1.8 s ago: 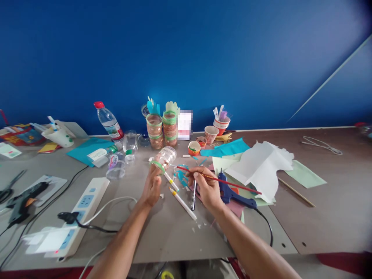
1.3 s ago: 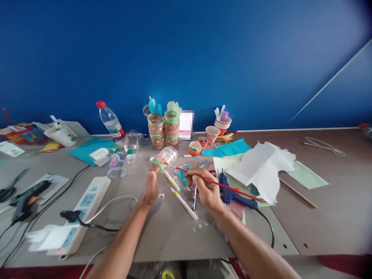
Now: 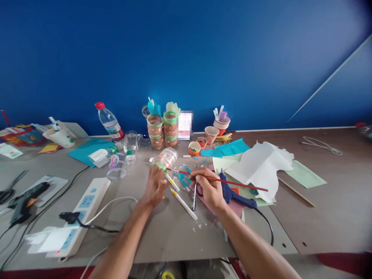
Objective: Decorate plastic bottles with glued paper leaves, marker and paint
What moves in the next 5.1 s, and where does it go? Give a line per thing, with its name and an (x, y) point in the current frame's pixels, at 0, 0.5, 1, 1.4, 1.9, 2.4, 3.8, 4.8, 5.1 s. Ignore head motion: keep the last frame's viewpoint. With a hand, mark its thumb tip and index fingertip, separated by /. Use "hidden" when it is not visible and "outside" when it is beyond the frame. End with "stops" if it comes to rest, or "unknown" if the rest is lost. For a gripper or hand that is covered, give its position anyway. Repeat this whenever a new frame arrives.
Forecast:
cut clear plastic bottle with green rim: (166, 160) (166, 161) (166, 162) (166, 161) (167, 162) (168, 162) (169, 162) (170, 163) (173, 166)
red-handled paintbrush: (217, 179) (219, 177) (220, 176) (218, 175) (217, 176) (217, 179) (224, 176) (225, 174) (222, 179)
left hand: (165, 182)/(173, 167) (166, 183)/(174, 167) (167, 182)/(174, 170) (166, 182)/(173, 168) (168, 183)/(174, 169) (169, 182)/(174, 171) (174, 185)/(176, 171) (174, 186)/(176, 170) (171, 189)/(180, 172)
right hand: (195, 175)/(191, 176) (197, 172)/(193, 174) (197, 172)/(194, 174) (196, 171)/(193, 173) (196, 170)/(193, 172) (195, 174)/(190, 175) (200, 173)/(196, 174) (205, 168)/(201, 168) (205, 161)/(198, 159)

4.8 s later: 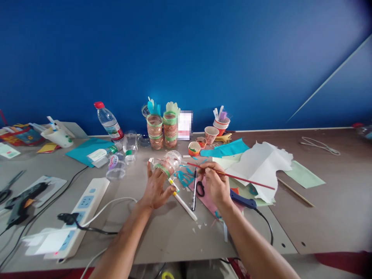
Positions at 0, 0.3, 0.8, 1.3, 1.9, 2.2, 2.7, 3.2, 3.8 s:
cut clear plastic bottle with green rim: (170, 164) (173, 167) (180, 173) (183, 172) (175, 166) (169, 163) (169, 162) (167, 160) (166, 160)
red-handled paintbrush: (226, 174) (222, 179) (216, 183) (222, 180) (220, 175) (218, 182) (213, 187) (212, 186) (218, 183)
left hand: (174, 186)/(176, 170) (171, 189)/(180, 172) (171, 198)/(185, 185) (151, 180)/(179, 181) (150, 174)/(176, 169) (148, 172)/(171, 166) (148, 171)/(170, 162) stops
right hand: (205, 168)/(201, 168) (205, 161)/(198, 159) (196, 164)/(191, 162) (199, 171)/(198, 158) (205, 166)/(204, 156) (203, 171)/(194, 169) (192, 178)/(185, 180) (191, 178)/(185, 180) (195, 175)/(190, 177)

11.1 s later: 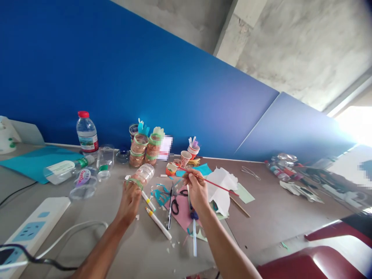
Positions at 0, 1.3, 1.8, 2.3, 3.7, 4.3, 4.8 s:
cut clear plastic bottle with green rim: (142, 176) (146, 177) (146, 178) (145, 177) (147, 178) (151, 178) (152, 180)
red-handled paintbrush: (202, 178) (191, 147) (193, 147) (194, 146) (189, 181) (192, 190) (191, 191)
left hand: (139, 190)/(147, 182) (141, 192)/(150, 180) (140, 192)/(150, 182) (141, 192)/(150, 182) (140, 192)/(151, 182) (143, 194)/(155, 187) (150, 199)/(157, 187)
right hand: (190, 172)/(188, 171) (183, 155)/(180, 158) unknown

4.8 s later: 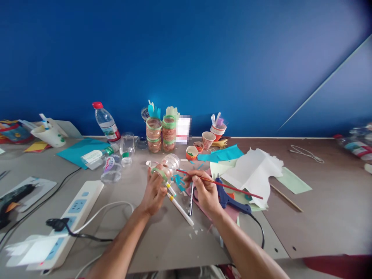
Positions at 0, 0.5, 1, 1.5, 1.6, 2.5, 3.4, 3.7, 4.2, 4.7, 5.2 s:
cut clear plastic bottle with green rim: (167, 167) (161, 163) (160, 164) (159, 163) (160, 163) (164, 165) (170, 167) (169, 167) (166, 165) stops
red-handled paintbrush: (213, 181) (214, 184) (213, 183) (211, 183) (209, 185) (210, 179) (216, 180) stops
left hand: (165, 188)/(175, 174) (155, 183)/(168, 170) (141, 175)/(163, 165) (129, 166)/(155, 158) (130, 166)/(154, 158) (155, 181)/(169, 170) (179, 194)/(179, 178) (178, 192)/(176, 179) (177, 189)/(174, 175) (171, 187)/(172, 171) (170, 186)/(172, 174)
right hand: (194, 176)/(189, 176) (191, 178)/(187, 180) (192, 178)/(187, 179) (190, 179)/(183, 181) (190, 180)/(183, 181) (194, 176)/(190, 175) (195, 176)/(190, 176) (197, 175)/(192, 177) (199, 174)/(195, 175) (197, 174)/(193, 176) (196, 176)/(193, 177)

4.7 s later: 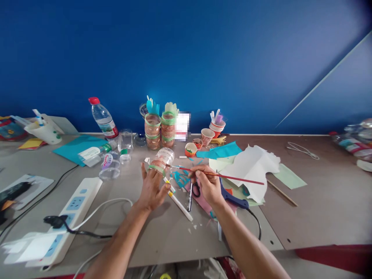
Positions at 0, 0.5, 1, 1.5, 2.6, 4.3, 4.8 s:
left hand: (170, 183)/(172, 168) (170, 183)/(172, 170) (169, 182)/(171, 169) (169, 182)/(171, 170) (138, 166)/(162, 159) unknown

